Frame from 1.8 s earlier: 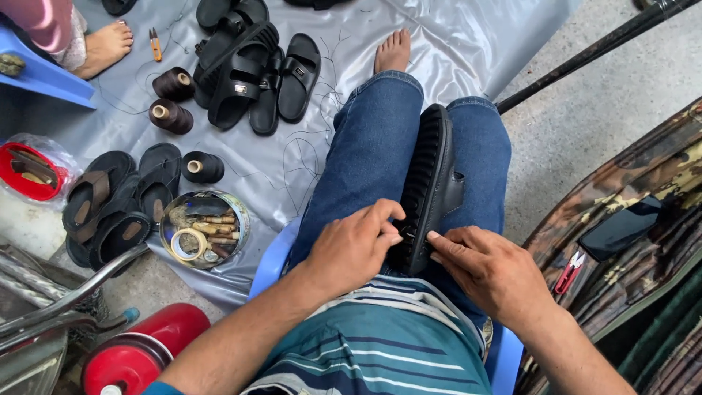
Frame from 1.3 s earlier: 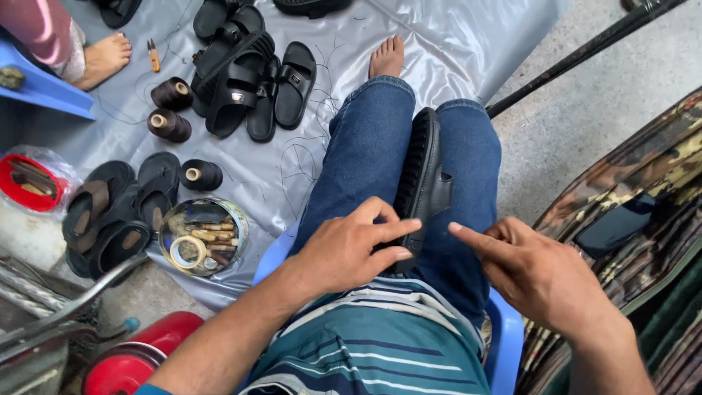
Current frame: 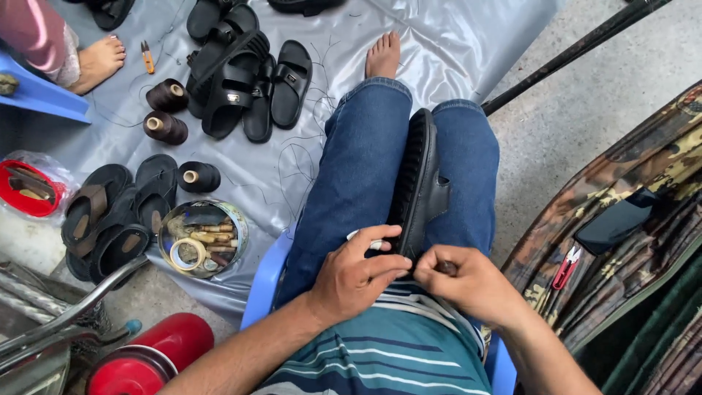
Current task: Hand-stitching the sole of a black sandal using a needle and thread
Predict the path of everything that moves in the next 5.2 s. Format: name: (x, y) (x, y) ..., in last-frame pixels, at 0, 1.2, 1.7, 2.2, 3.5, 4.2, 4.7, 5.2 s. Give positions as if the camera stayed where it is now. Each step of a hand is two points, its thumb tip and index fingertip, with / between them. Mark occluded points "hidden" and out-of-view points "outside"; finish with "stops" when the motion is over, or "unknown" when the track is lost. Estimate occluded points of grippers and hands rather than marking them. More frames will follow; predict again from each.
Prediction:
black slide sandal with ridged sole: (420, 184) (413, 190) (403, 190) (409, 185) (411, 181) (417, 183) (417, 190) (415, 184)
dark-handled stitching awl: (445, 267) (436, 253) (439, 252) (409, 236) hidden hidden hidden hidden
pale-handled needle tool: (363, 240) (359, 253) hidden hidden (368, 249) (369, 262) (356, 222) (362, 233)
left hand: (401, 269)/(406, 263) (379, 267)/(394, 246) (331, 228)/(347, 238) (398, 265)/(391, 237) (398, 254)/(400, 234) (402, 271)/(413, 270) (381, 251)/(422, 232) (415, 251)/(419, 243)
right hand: (415, 272)/(423, 284) (419, 239)/(415, 233) (424, 271)/(419, 242) (441, 255)/(410, 232) (417, 243)/(413, 236) (429, 262)/(417, 238) (448, 284)/(421, 242) (464, 273)/(437, 232)

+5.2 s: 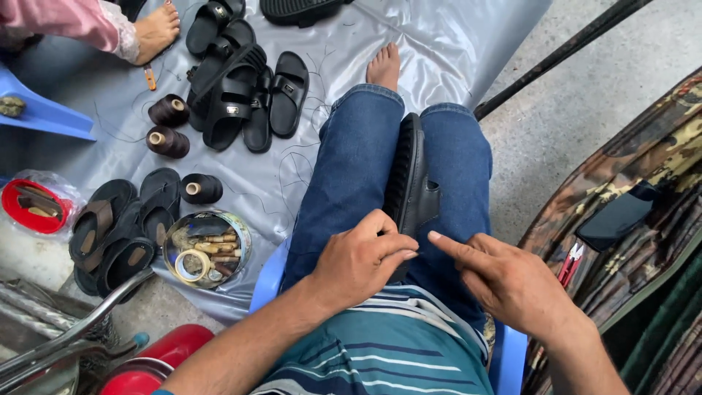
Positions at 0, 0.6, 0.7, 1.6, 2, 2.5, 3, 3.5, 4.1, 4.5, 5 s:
dark-handled stitching awl: hidden (421, 263) (447, 272) (436, 251) (441, 254) (409, 240) hidden hidden (409, 236) (423, 241) (441, 246)
pale-handled needle tool: (358, 237) (367, 252) (364, 253) (353, 261) (355, 263) (358, 265) (361, 266) (351, 251) (340, 235) (391, 249) (386, 245)
left hand: (411, 253)/(415, 245) (398, 277)/(397, 275) (395, 279)/(397, 275) (387, 291)/(391, 243) (358, 245)/(375, 227) (397, 267)/(391, 240) (395, 262)/(388, 240) (395, 261)/(391, 244) (388, 258)/(393, 247) (394, 248)/(411, 239) (378, 247)/(416, 230)
right hand: (462, 274)/(433, 233) (414, 270)/(423, 266) (415, 275)/(418, 284) (416, 238)/(412, 229) (419, 252)/(420, 245) (440, 261)/(407, 234) (441, 258)/(406, 234) (433, 260)/(407, 234) (431, 254)/(421, 236) (434, 258)/(416, 233) (489, 271)/(458, 229)

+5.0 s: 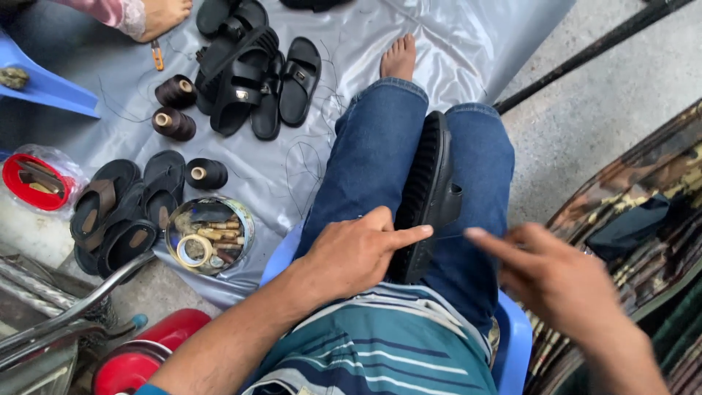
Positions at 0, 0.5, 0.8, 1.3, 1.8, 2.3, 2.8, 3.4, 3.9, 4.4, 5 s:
black slide sandal with ridged sole: (429, 195) (433, 190) (437, 186) (428, 194) (434, 195) (428, 195) (424, 194) (428, 192) (428, 184) (428, 181) (432, 193)
dark-handled stitching awl: (456, 248) (476, 255) (474, 262) (466, 256) (459, 250) (464, 252) (429, 232) hidden hidden hidden hidden
pale-handled needle tool: (400, 244) (396, 240) (393, 237) (371, 241) (360, 226) hidden hidden (375, 255) hidden hidden hidden
left hand: (390, 244)/(430, 229) (426, 242)/(431, 237) (424, 245)/(424, 244) (395, 274)/(401, 275) (390, 272)/(403, 291) (381, 241)/(407, 228) (381, 225)/(383, 210) (409, 250)/(410, 232) (412, 249)/(417, 231) (421, 251)/(424, 232) (410, 239)/(415, 228)
right hand: (500, 275)/(471, 231) (469, 271)/(459, 219) (443, 261)/(437, 266) (645, 208)/(664, 249) (438, 244)/(441, 236) (437, 238)/(436, 234) (459, 253)/(435, 230) (458, 252)/(428, 232) (455, 260)/(425, 233) (439, 238)/(433, 227) (445, 255)/(431, 234)

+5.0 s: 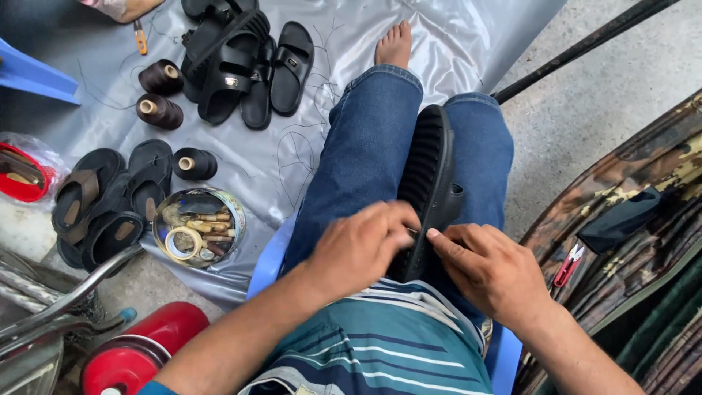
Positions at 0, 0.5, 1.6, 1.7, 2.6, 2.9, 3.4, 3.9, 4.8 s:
dark-handled stitching awl: hidden hidden (653, 226) (629, 229) (456, 247) (445, 237) hidden hidden hidden
pale-handled needle tool: hidden (364, 209) (375, 240) hidden hidden hidden (375, 250) (376, 257) (378, 247)
left hand: (406, 236)/(411, 225) (413, 253)/(429, 223) (401, 268)/(411, 264) (393, 258)/(413, 229) (382, 240)/(404, 224) (309, 192)/(324, 216) (412, 254)/(407, 230) (412, 252)/(407, 233) (418, 253)/(422, 231)
right hand: (441, 252)/(428, 231) (510, 268)/(481, 222) (656, 201)/(658, 200) (475, 245)/(489, 215) (429, 231)/(429, 222) (456, 262)/(439, 224) (455, 251)/(430, 224) (455, 259)/(428, 225) (440, 241)/(434, 229)

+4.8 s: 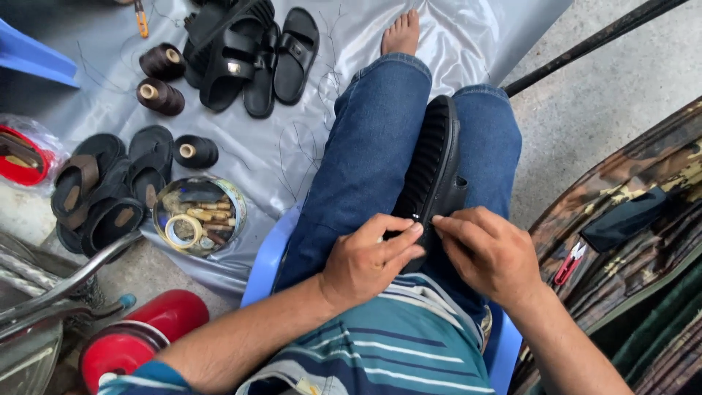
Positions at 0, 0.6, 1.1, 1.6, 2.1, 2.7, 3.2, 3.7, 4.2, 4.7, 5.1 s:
black slide sandal with ridged sole: (432, 176) (435, 183) (432, 184) (440, 182) (437, 186) (439, 192) (437, 191) (429, 190) (432, 186) stops
dark-handled stitching awl: hidden hidden hidden (494, 253) (449, 245) (478, 239) (474, 225) (479, 238) (436, 219) hidden hidden
left hand: (421, 247)/(426, 226) (417, 243)/(423, 232) (396, 231)/(438, 213) (444, 242)/(446, 236) (417, 258)/(423, 257) (403, 248)/(424, 220) (415, 272)/(425, 240) (355, 205)/(371, 203) (417, 239)/(415, 220) stops
right hand: (443, 237)/(437, 223) (447, 244)/(436, 226) (478, 274)/(451, 224) (475, 269)/(482, 198) (436, 255)/(436, 248) (459, 238)/(461, 227) (451, 214)/(444, 204) (459, 262)/(456, 218) (462, 243)/(438, 215) (463, 242)/(436, 212) (454, 240)/(434, 214)

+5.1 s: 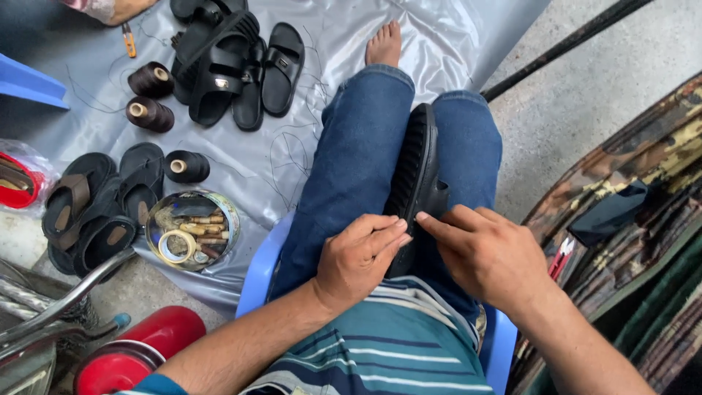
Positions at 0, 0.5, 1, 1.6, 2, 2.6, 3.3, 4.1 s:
pale-handled needle tool: (365, 238) (358, 228) (351, 219) hidden hidden hidden hidden (375, 233)
left hand: (406, 238)/(404, 222) (418, 235)/(421, 221) (397, 245)/(403, 227) (398, 250)/(404, 232) (403, 244)/(410, 230) (393, 225)/(400, 215) (429, 255)/(439, 211) (399, 253)/(410, 249)
right hand: (441, 241)/(420, 216) (433, 235)/(430, 224) (441, 243)/(425, 222) (441, 247)/(419, 223) (430, 236)/(421, 229) (441, 245)/(421, 226) (496, 264)/(465, 221) (423, 260)/(420, 258)

